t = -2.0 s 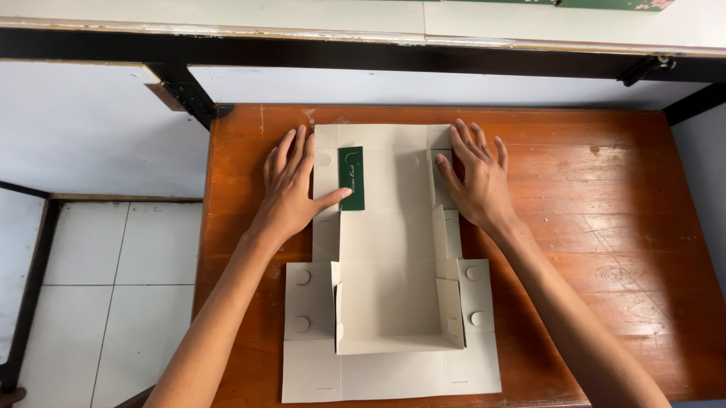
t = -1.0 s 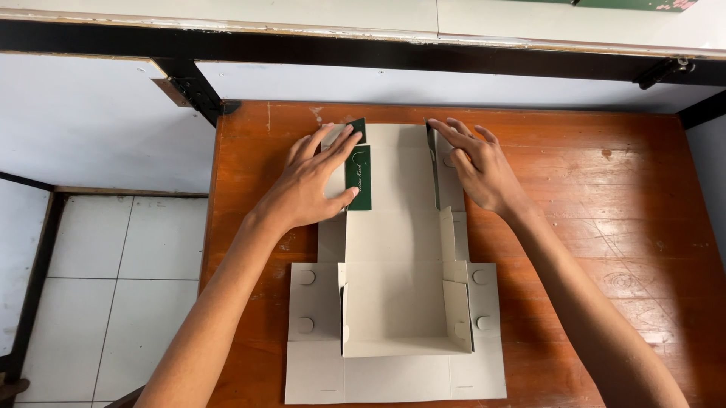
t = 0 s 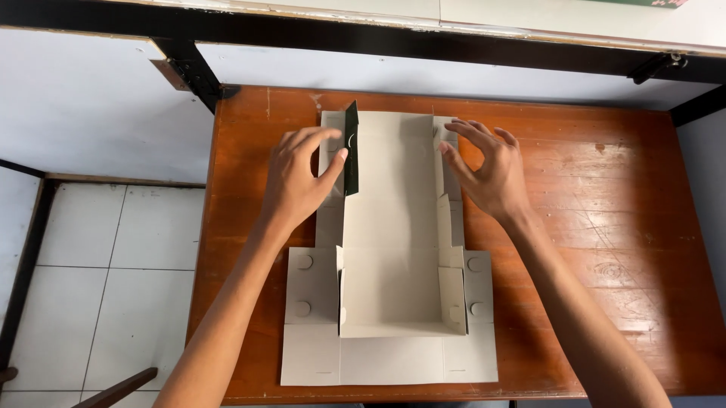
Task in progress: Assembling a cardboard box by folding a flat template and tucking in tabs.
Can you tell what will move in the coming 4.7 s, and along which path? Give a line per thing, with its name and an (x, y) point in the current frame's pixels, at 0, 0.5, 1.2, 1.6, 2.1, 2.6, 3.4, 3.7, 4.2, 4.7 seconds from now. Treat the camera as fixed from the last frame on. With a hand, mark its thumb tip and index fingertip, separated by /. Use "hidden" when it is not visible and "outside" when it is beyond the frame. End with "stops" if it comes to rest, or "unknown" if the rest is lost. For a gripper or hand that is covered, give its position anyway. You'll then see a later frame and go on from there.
green and white folding cardboard box: (397, 227) (398, 232) (401, 231) (408, 239) (405, 241) (406, 236) (410, 255) (410, 259) (405, 268) (406, 265)
left hand: (345, 154)/(340, 134) (359, 243)/(337, 207) (355, 259)/(348, 210) (368, 266)/(340, 209) (338, 327)/(354, 224) (338, 315)/(351, 236) (367, 290)/(348, 239) (357, 298)/(340, 253) (463, 366)/(471, 278) (465, 362)/(483, 284)
right hand: (441, 148)/(445, 127) (441, 204)/(448, 207) (441, 213)/(450, 226) (462, 244)/(467, 256) (452, 231)/(457, 249) (454, 218)/(451, 237) (460, 277)/(475, 272) (458, 279)/(471, 278) (477, 285)/(478, 272) (490, 288)/(481, 306)

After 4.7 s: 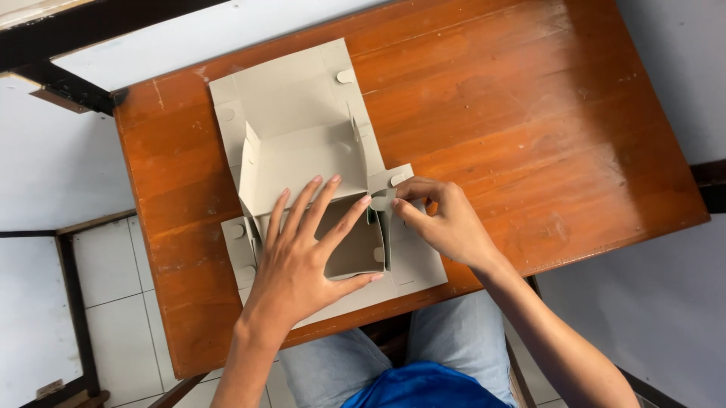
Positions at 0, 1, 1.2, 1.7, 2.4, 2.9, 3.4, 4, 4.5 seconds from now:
left hand: (383, 274)/(370, 197) (383, 276)/(367, 195) (384, 274)/(364, 194) (382, 273)/(355, 215) (381, 272)/(361, 208) (379, 272)/(355, 206) (379, 273)/(356, 211) stops
right hand: (396, 199)/(395, 219) (376, 202)/(397, 222) (374, 202)/(392, 219) (373, 201)/(386, 217) (372, 200)/(391, 217) (366, 198)/(388, 218) (360, 195)/(380, 215) (375, 224)/(382, 225) (372, 217)/(379, 216)

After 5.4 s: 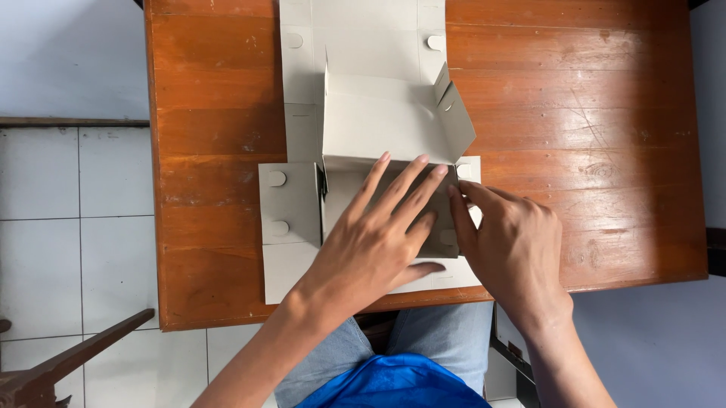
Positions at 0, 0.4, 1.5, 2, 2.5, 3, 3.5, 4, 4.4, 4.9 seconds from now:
green and white folding cardboard box: (389, 167) (389, 174) (394, 185) (388, 186) (378, 192) (369, 190) (364, 191) (364, 187) (361, 186) (377, 194)
left hand: (444, 269)/(426, 215) (331, 225)/(310, 181) (320, 217)/(320, 217) (306, 205)/(306, 219) (293, 195)/(304, 219) (292, 197)/(306, 215) (291, 201)/(298, 213) (296, 201)/(305, 211) (302, 225)/(295, 196) (313, 238)/(307, 203)
right hand: (457, 189)/(467, 215) (450, 182)/(476, 215) (366, 195)/(351, 169) (343, 201)/(331, 170) (330, 216)/(327, 167) (325, 217)/(327, 169) (320, 217)/(325, 170) (323, 220)/(326, 179) (322, 223)/(324, 176) (338, 260)/(323, 203)

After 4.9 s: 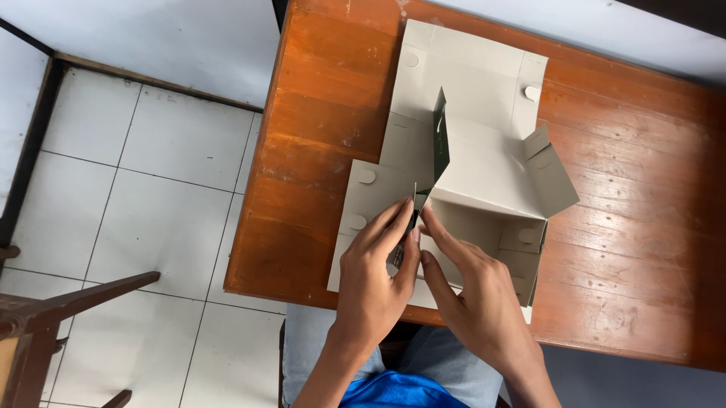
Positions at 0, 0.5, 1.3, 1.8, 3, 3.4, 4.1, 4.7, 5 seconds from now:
left hand: (414, 234)/(414, 201) (419, 230)/(417, 188) (423, 225)/(427, 190) (430, 195)/(414, 225) (418, 201)/(409, 228) (417, 209)/(408, 234) (456, 143)/(437, 116) (461, 152)/(450, 120) (465, 155)/(451, 110)
right hand: (426, 260)/(424, 205) (432, 242)/(437, 195) (433, 273)/(423, 210) (533, 227)/(549, 253) (541, 230)/(559, 268) (541, 226)/(558, 263) (554, 176)/(549, 157) (564, 173)/(551, 174) (579, 159)/(563, 169)

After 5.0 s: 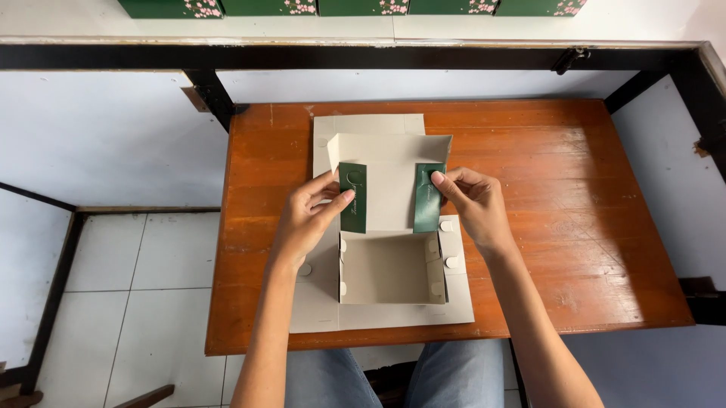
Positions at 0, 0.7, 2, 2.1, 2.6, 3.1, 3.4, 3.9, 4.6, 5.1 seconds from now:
green and white folding cardboard box: (391, 224) (396, 218) (397, 225) (397, 224) (402, 227) (411, 222) (416, 219) (411, 221) (406, 223) (404, 221)
left hand: (350, 195)/(339, 168) (344, 159)/(346, 148) (348, 196)/(364, 178) (355, 197)/(373, 173) (446, 219)/(462, 175) (452, 213)/(467, 172) (451, 211)/(467, 170) (452, 210)/(465, 170) (450, 210)/(464, 171) (454, 205)/(461, 168)
right hand: (432, 176)/(429, 186) (466, 157)/(442, 153) (465, 193)/(464, 153) (465, 195)/(463, 156) (456, 221)/(464, 176) (471, 201)/(463, 197) (472, 199)/(462, 198) (475, 195)/(461, 198) (466, 213)/(468, 197) (457, 206)/(467, 196)

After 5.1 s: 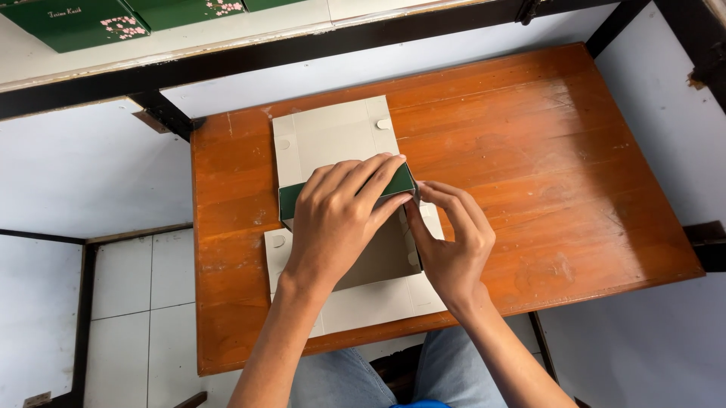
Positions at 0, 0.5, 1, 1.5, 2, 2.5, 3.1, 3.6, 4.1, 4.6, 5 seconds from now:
green and white folding cardboard box: (354, 223) (351, 226) (355, 236) (333, 246) (319, 261) (310, 259) (322, 246) (328, 247) (325, 247) (327, 245) (321, 245)
left hand: (406, 197)/(402, 158) (392, 197)/(400, 166) (297, 255)/(272, 219) (284, 248)/(270, 229) (264, 254)/(265, 239) (252, 246)/(268, 228) (267, 239)/(276, 229) (279, 238)/(278, 231) stops
right hand: (409, 197)/(416, 187) (415, 190)/(413, 191) (419, 199)/(423, 217) (390, 241)/(411, 239) (283, 246)/(265, 218) (283, 238)/(266, 203) (302, 244)/(309, 229) (300, 236)/(304, 230) (303, 237)/(305, 228) (304, 238)/(304, 226) (301, 265)/(296, 230)

